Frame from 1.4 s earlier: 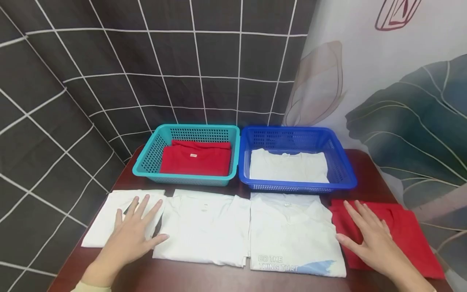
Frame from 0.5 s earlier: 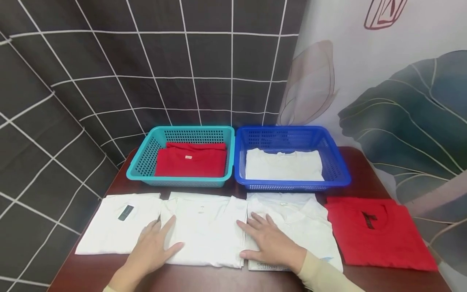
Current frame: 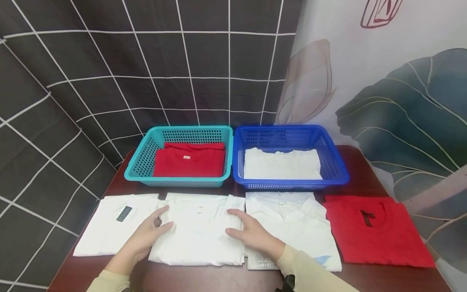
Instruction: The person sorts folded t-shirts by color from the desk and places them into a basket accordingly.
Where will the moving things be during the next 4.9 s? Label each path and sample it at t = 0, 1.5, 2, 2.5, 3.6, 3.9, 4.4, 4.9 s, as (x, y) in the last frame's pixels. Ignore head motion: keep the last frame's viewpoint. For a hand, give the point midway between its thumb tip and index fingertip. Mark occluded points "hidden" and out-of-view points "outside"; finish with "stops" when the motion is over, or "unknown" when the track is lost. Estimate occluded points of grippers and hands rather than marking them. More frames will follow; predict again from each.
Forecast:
plain white V-neck t-shirt: (200, 230) (216, 229) (259, 191) (290, 149) (286, 155) (286, 159) stops
left hand: (172, 217) (181, 212) (221, 175) (255, 134) (263, 143) (263, 143) (255, 157) (275, 226)
right hand: (229, 221) (255, 209) (300, 170) (325, 132) (310, 142) (311, 141) (327, 143) (306, 211)

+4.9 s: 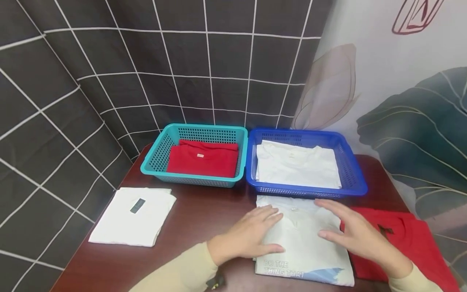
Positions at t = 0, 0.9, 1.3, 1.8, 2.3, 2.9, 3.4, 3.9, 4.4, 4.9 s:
white t-shirt with blue print and text: (302, 238) (302, 239) (299, 238) (277, 237) (257, 234) stops
right hand: (320, 219) (309, 240) (304, 239) (281, 237) (261, 234) (279, 226) (298, 227) (283, 223) (279, 223) (278, 224)

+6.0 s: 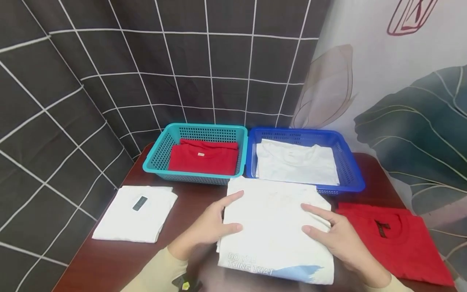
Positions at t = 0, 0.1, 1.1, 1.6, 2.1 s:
white t-shirt with blue print and text: (276, 230) (281, 218) (304, 150) (300, 158) (298, 163)
left hand: (246, 209) (250, 200) (282, 136) (280, 146) (275, 147)
right hand: (306, 217) (311, 207) (329, 139) (322, 148) (322, 152)

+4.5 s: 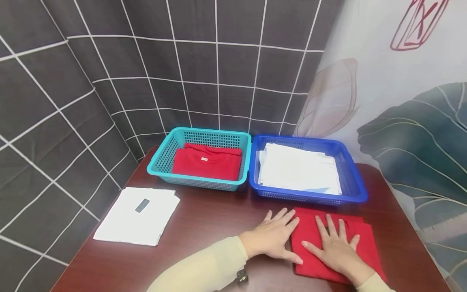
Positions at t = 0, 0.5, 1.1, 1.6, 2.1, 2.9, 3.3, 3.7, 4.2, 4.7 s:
red t-shirt with black label: (335, 246) (318, 247) (312, 245) (277, 239) (253, 235) stops
left hand: (305, 241) (298, 243) (293, 241) (259, 235) (237, 232) (223, 224) (227, 225) (235, 220) stops
right hand: (314, 232) (304, 230) (324, 242) (289, 236) unknown

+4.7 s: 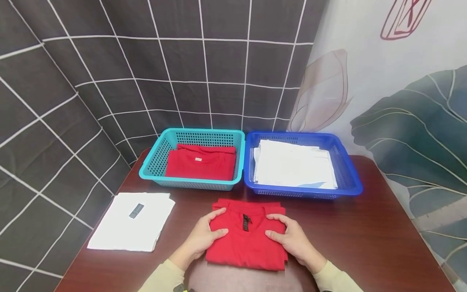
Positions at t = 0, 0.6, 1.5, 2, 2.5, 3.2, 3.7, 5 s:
red t-shirt with black label: (247, 235) (245, 235) (222, 171) (209, 149) (204, 149) (205, 157) (207, 160) (208, 161)
left hand: (230, 220) (223, 217) (198, 158) (192, 137) (190, 137) (195, 145) (195, 155) (158, 219)
right hand: (269, 226) (271, 226) (247, 163) (233, 141) (224, 141) (223, 149) (222, 156) (195, 224)

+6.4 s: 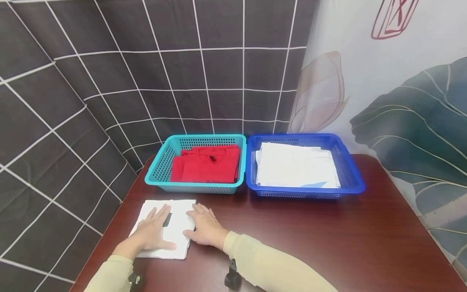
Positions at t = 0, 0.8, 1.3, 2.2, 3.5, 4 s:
white t-shirt with dark label: (162, 229) (177, 233) (204, 232) (248, 236) (252, 233) (252, 229)
left hand: (175, 226) (196, 229) (230, 228) (267, 234) (244, 230) (244, 223)
right hand: (187, 224) (202, 231) (236, 229) (283, 234) (279, 231) (284, 229)

